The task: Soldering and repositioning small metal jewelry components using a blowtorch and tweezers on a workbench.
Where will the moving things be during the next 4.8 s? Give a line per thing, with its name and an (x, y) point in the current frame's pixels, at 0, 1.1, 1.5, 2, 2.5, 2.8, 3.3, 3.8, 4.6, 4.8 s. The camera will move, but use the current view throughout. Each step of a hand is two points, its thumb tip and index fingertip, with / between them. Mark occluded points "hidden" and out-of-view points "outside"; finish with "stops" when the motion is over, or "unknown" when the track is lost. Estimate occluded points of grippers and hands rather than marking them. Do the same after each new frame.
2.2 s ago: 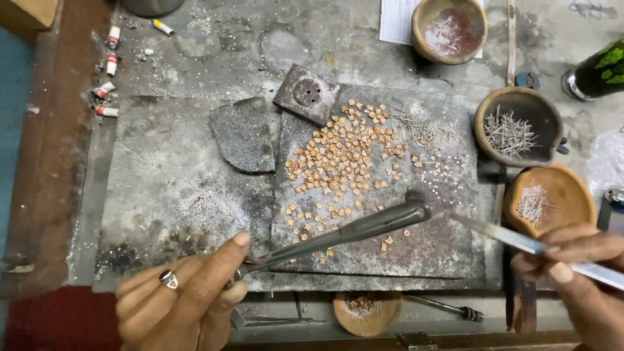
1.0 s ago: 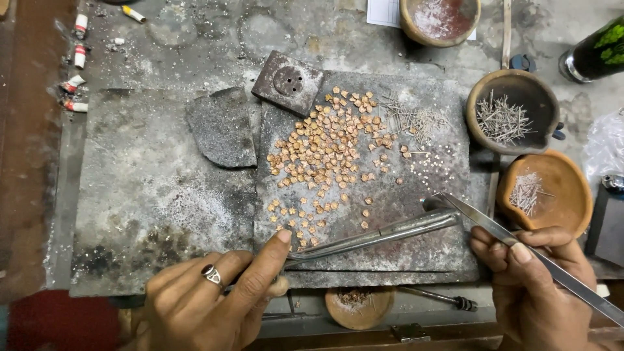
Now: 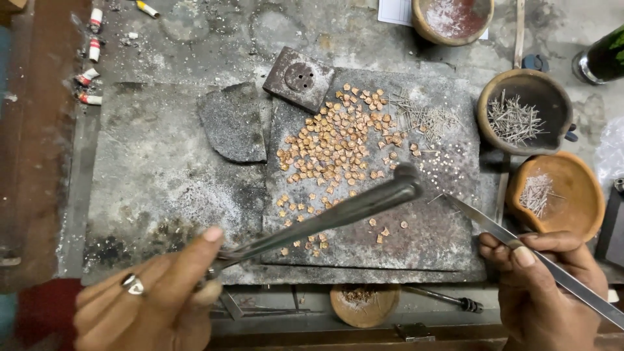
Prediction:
metal blowtorch: (317, 224) (341, 269) (341, 269) (344, 267) (344, 265) (345, 265) (345, 264) (308, 234) (289, 211) (290, 211)
long steel tweezers: (534, 258) (512, 278) (512, 278) (512, 277) (511, 277) (510, 276) (510, 277) (512, 278) (513, 279) (508, 288)
left hand: (210, 273)/(213, 232) (242, 287)/(246, 261) (245, 282)/(248, 262) (252, 276)/(251, 260) (254, 272)/(254, 258) (255, 272)/(255, 257) (253, 274)/(253, 258) (189, 273)/(198, 236) (180, 284)/(169, 232) (175, 288)/(164, 239)
right hand: (520, 250)/(530, 244) (492, 268)/(508, 264) (490, 267)/(502, 265) (487, 267)/(501, 264) (487, 267)/(500, 262) (487, 266)/(500, 262) (487, 265)/(499, 262) (488, 265)/(499, 261) (492, 273)/(505, 262) (486, 288)/(499, 276)

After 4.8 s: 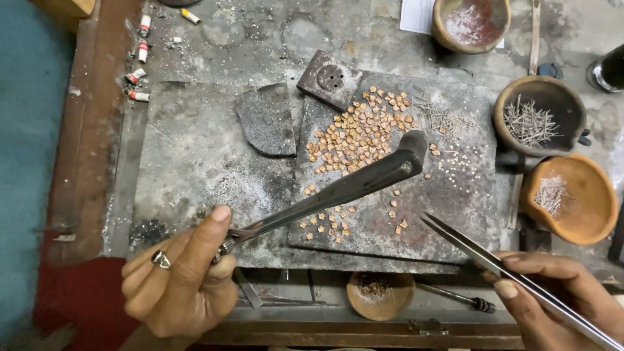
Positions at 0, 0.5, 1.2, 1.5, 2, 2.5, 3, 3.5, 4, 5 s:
metal blowtorch: (327, 197) (335, 212) (336, 207) (337, 207) (342, 213) (330, 216) (331, 214) (332, 215) (337, 213) (350, 213)
long steel tweezers: (522, 282) (554, 273) (545, 169) (558, 199) (559, 240) (521, 259) (529, 262) (529, 256) (529, 265) (544, 246)
left hand: (228, 258)/(217, 215) (239, 251)/(235, 215) (242, 241)/(243, 209) (247, 243)/(246, 208) (251, 240)/(255, 209) (247, 250)/(247, 214) (245, 247)/(244, 215) (241, 242)/(246, 213) (249, 247)/(248, 211) (265, 246)/(266, 211)
right hand: (501, 282)/(513, 270) (553, 272)/(563, 266) (515, 161)/(527, 154) (545, 202)/(557, 200) (542, 234)/(557, 229) (509, 262)/(526, 249) (506, 265)/(525, 243) (506, 260)/(523, 247) (500, 261)/(510, 245) (547, 258)/(532, 237)

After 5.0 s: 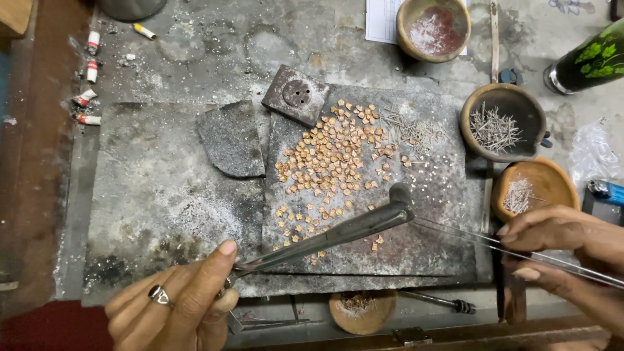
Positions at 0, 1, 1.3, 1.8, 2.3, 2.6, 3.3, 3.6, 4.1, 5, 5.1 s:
long steel tweezers: (519, 253) (520, 239) (521, 239) (520, 253) (520, 215) (521, 214) (516, 226) (517, 257) (517, 261) (515, 266) (516, 255)
right hand: (523, 265)/(507, 244) (510, 251)/(501, 233) (507, 250)/(499, 233) (523, 264)/(510, 244) (536, 226)/(506, 213) (532, 225)/(512, 211) (535, 241)/(514, 230) (517, 269)/(514, 261) (491, 254)/(498, 249) (493, 259)/(502, 252) (496, 249)/(507, 244)

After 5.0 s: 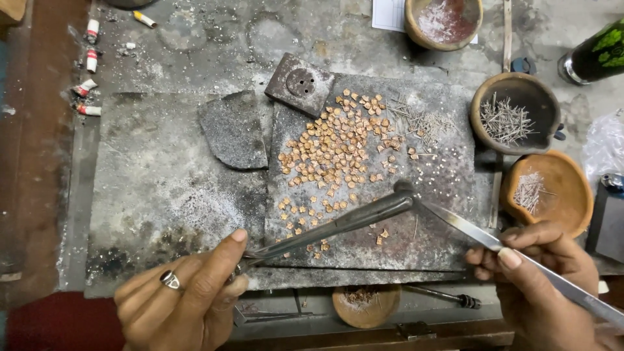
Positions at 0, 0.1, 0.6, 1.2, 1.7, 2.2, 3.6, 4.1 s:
metal blowtorch: (328, 229) (322, 226) (328, 233) (336, 237) (332, 240) (330, 239) (300, 275) (307, 271)
long steel tweezers: (525, 261) (526, 251) (527, 202) (519, 266) (513, 263) (511, 260) (493, 287) (472, 282)
left hand: (237, 280)/(240, 236) (231, 280)/(232, 234) (235, 285)/(240, 239) (249, 280)/(254, 238) (242, 282)/(251, 240) (241, 282)/(249, 239) (198, 308)/(202, 268) (207, 296)/(211, 269)
right hand: (502, 255)/(511, 248) (506, 244)/(517, 239) (510, 198)/(518, 203) (497, 260)/(511, 255) (491, 255)/(505, 252) (488, 250)/(501, 248) (485, 297)/(498, 288) (471, 296)/(481, 289)

